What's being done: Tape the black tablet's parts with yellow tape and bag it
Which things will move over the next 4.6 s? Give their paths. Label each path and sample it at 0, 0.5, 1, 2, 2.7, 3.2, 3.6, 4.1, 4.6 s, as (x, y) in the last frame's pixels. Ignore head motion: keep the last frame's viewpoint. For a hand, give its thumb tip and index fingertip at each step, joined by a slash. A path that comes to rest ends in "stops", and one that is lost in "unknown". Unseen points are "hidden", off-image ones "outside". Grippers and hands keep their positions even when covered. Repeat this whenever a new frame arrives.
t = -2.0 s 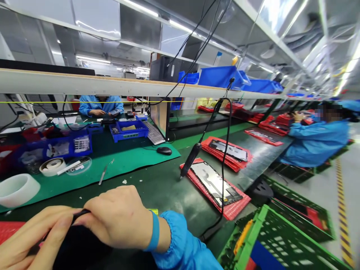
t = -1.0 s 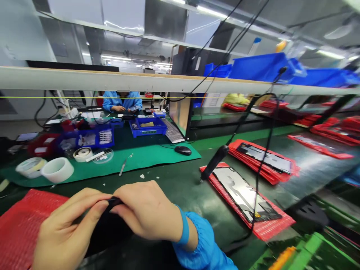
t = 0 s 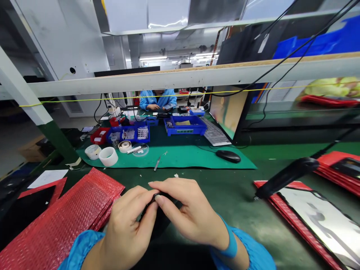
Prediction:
black tablet: (160, 224) (161, 223) (161, 224) (162, 224) (162, 225) (158, 231) (158, 233) (159, 236) (135, 222)
left hand: (153, 200)/(164, 196) (153, 201)/(165, 198) (153, 201)/(165, 199) (154, 201)/(165, 199) (155, 200)/(163, 201) (151, 197)/(149, 212) (151, 201)/(148, 216) (150, 197)/(146, 212) (132, 172)/(132, 190)
right hand: (159, 198)/(148, 188) (159, 198)/(150, 191) (159, 198)/(150, 192) (162, 195)/(150, 192) (156, 194)/(152, 201) (162, 187)/(153, 189) (161, 193)/(156, 200) (161, 192)/(158, 199) (173, 178)/(161, 177)

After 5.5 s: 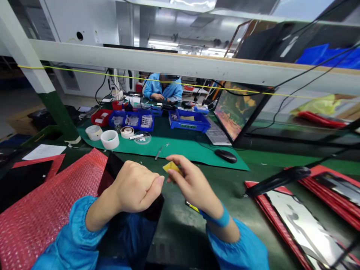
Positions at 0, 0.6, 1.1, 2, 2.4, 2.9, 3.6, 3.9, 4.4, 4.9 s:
black tablet: (134, 218) (133, 223) (132, 221) (134, 223) (137, 223) (137, 224) (138, 224) (136, 220) (136, 220) (149, 218)
small yellow sponge pad: (171, 168) (185, 193) (182, 197) (167, 201) (166, 201) (166, 199) (167, 196) (182, 186) (167, 199) (164, 198)
left hand: (159, 178)/(148, 197) (163, 179)/(150, 197) (161, 178)/(150, 194) (162, 183)/(153, 201) (163, 184)/(154, 203) (163, 184)/(153, 203) (163, 186)/(160, 206) (157, 176)/(150, 197) (159, 178)/(152, 197) (153, 179)/(149, 200)
right hand: (169, 171)/(165, 162) (177, 201)/(169, 178) (178, 200)/(170, 194) (169, 194)/(168, 202) (168, 192)/(168, 200) (168, 192)/(167, 198) (168, 195)/(160, 192) (182, 187)/(176, 188) (167, 192)/(164, 193) (165, 214)/(162, 195)

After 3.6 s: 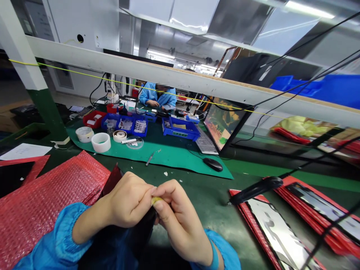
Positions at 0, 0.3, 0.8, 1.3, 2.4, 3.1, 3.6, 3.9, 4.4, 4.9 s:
black tablet: (125, 231) (124, 226) (123, 227) (136, 225) (135, 219) (123, 219) (128, 232) (122, 223) (125, 231) (134, 233)
small yellow sponge pad: (156, 202) (171, 192) (158, 205) (166, 206) (171, 205) (162, 192) (155, 203) (154, 202) (156, 202) (155, 213)
left hand: (153, 192)/(149, 213) (147, 182)/(139, 202) (150, 183)/(141, 203) (144, 184)/(138, 205) (137, 183)/(145, 176) (134, 165)/(143, 163) (146, 189)/(162, 174) (132, 164)/(144, 150) (144, 182)/(161, 168) (150, 192)/(167, 170)
right hand: (157, 201)/(150, 198) (171, 193)/(165, 194) (157, 198)/(153, 199) (154, 219)/(151, 201) (151, 206)/(157, 213) (163, 184)/(159, 201) (155, 191)/(154, 208) (154, 196)/(152, 211) (153, 193)/(154, 209) (149, 201)/(156, 216)

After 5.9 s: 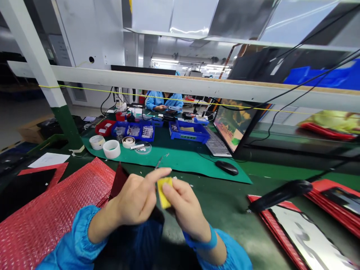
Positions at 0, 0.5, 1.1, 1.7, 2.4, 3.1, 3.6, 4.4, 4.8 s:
black tablet: (138, 229) (140, 215) (161, 228) (165, 230) (167, 231) (168, 231) (167, 230) (166, 227) (166, 231)
small yellow sponge pad: (165, 192) (168, 182) (180, 172) stops
left hand: (153, 190)/(168, 171) (144, 164)/(147, 158) (159, 197)/(167, 190) (159, 204)/(166, 197) (154, 206)/(154, 199) (155, 205)/(148, 197) (152, 205)/(149, 193) (154, 204)/(168, 192) (156, 202)/(152, 195)
right hand: (162, 182)/(163, 203) (166, 176)/(165, 177) (169, 191)/(165, 199) (168, 198)/(165, 206) (170, 200)/(166, 208) (172, 199)/(167, 207) (172, 200)/(167, 206) (173, 197)/(167, 202) (169, 196)/(164, 204)

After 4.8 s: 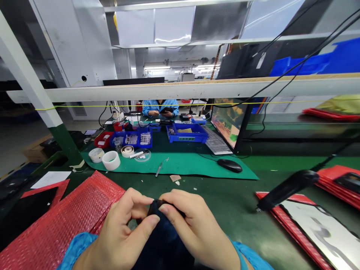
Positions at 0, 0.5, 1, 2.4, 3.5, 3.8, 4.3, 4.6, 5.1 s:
black tablet: (161, 242) (162, 242) (162, 244) (141, 232) (147, 231) (144, 233) stops
small yellow sponge pad: (175, 178) (175, 178) (175, 178) hidden (155, 187) (152, 188) (153, 185) (152, 188) (151, 187)
left hand: (150, 211)/(147, 205) (152, 211)/(142, 186) (150, 215)/(159, 198) (145, 189)/(149, 183) (148, 192)/(154, 188) (147, 191)/(153, 191) (147, 191)/(153, 192) (147, 191)/(152, 198) (148, 192)/(150, 202)
right hand: (162, 204)/(159, 213) (162, 206)/(158, 214) (164, 207)/(159, 214) (168, 179)/(171, 174) (160, 192)/(153, 178) (157, 197)/(150, 178) (161, 192)/(149, 178) (160, 194)/(148, 179) (160, 195)/(147, 181)

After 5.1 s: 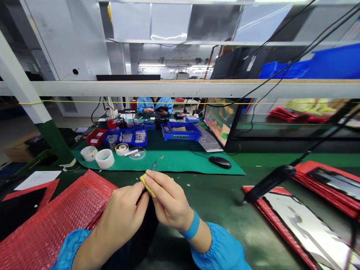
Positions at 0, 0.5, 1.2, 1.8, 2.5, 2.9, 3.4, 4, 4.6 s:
black tablet: (142, 232) (142, 227) (141, 231) (142, 234) (142, 226) (150, 230) (148, 230) stops
small yellow sponge pad: (147, 184) (153, 176) (148, 187) (148, 188) (154, 174) (162, 182) (174, 195) (174, 195) hidden
left hand: (144, 190)/(147, 199) (145, 188)/(149, 187) (143, 190)/(144, 204) (143, 191)/(145, 204) (147, 189)/(149, 194) (145, 194)/(135, 216) (144, 202)/(142, 223) (141, 202)/(141, 216) (142, 205)/(143, 212)
right hand: (156, 192)/(144, 178) (160, 183)/(148, 171) (155, 194)/(143, 182) (153, 199)/(144, 183) (162, 181)/(152, 172) (174, 176)/(173, 177) (167, 216)/(154, 193) (161, 215)/(146, 201) (162, 213)/(146, 203)

